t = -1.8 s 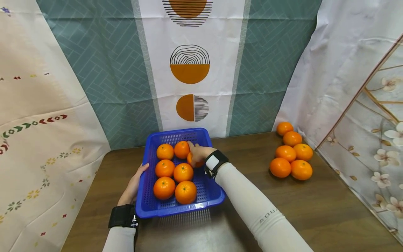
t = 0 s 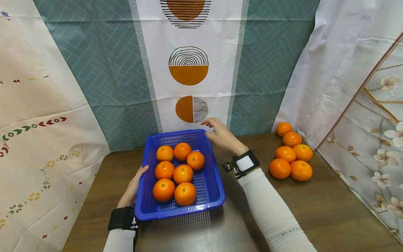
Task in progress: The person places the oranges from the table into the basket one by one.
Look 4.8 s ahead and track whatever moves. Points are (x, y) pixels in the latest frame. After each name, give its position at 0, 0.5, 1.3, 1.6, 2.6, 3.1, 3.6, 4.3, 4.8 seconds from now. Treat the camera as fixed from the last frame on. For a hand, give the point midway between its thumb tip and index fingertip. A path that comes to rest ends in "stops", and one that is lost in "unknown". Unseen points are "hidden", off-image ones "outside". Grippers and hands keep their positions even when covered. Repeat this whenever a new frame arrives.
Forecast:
orange: (280, 168) (280, 168) (280, 168) (280, 168) (280, 168) (275, 168) (271, 168) (267, 167) (254, 152)
right hand: (202, 128) (209, 129) (227, 131) (242, 131) (271, 157) (270, 163) (269, 168) (263, 171) (247, 152)

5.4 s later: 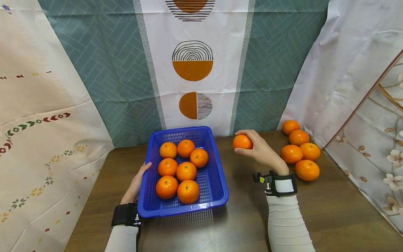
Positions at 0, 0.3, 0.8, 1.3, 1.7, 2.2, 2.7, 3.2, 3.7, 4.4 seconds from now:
orange: (242, 143) (231, 145) (226, 146) (213, 149) (203, 156) (197, 163) (199, 171) (201, 177) (201, 179) (201, 183)
right hand: (234, 142) (223, 145) (218, 146) (205, 149) (195, 158) (187, 164) (191, 173) (194, 179) stops

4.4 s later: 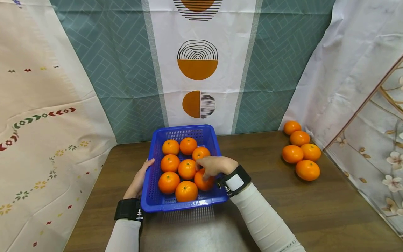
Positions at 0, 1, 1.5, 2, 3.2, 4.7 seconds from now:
right hand: (199, 177) (196, 156) (204, 145) (224, 139) (294, 137) (306, 164)

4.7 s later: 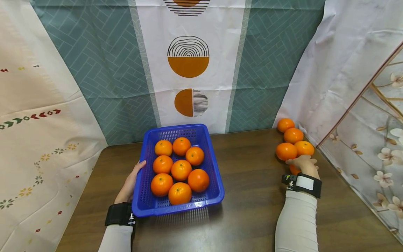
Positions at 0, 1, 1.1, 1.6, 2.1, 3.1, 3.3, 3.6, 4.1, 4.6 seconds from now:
orange: (298, 169) (299, 162) (299, 162) (274, 144) (246, 142) (223, 143) (217, 140) (206, 138) (193, 136) (189, 136)

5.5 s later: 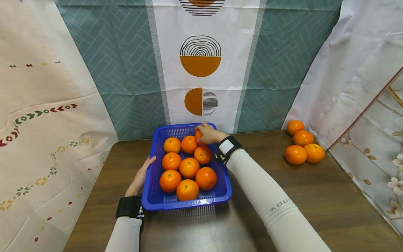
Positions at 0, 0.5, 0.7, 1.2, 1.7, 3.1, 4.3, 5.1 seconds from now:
right hand: (194, 135) (193, 135) (194, 134) (194, 130) (196, 125) (249, 114) (301, 129) (289, 145)

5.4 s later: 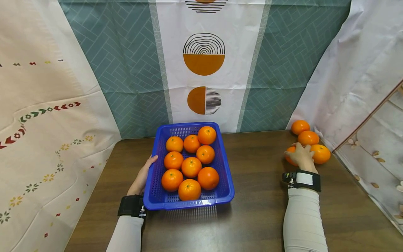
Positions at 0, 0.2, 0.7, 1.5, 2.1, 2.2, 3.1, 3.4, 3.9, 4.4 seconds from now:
orange: (293, 155) (291, 156) (290, 155) (286, 155) (284, 149) (281, 146) (261, 135) (255, 130) (242, 126) (228, 127)
right hand: (289, 149) (287, 150) (284, 151) (281, 147) (279, 141) (276, 139) (254, 131) (248, 128) (233, 125) (218, 127)

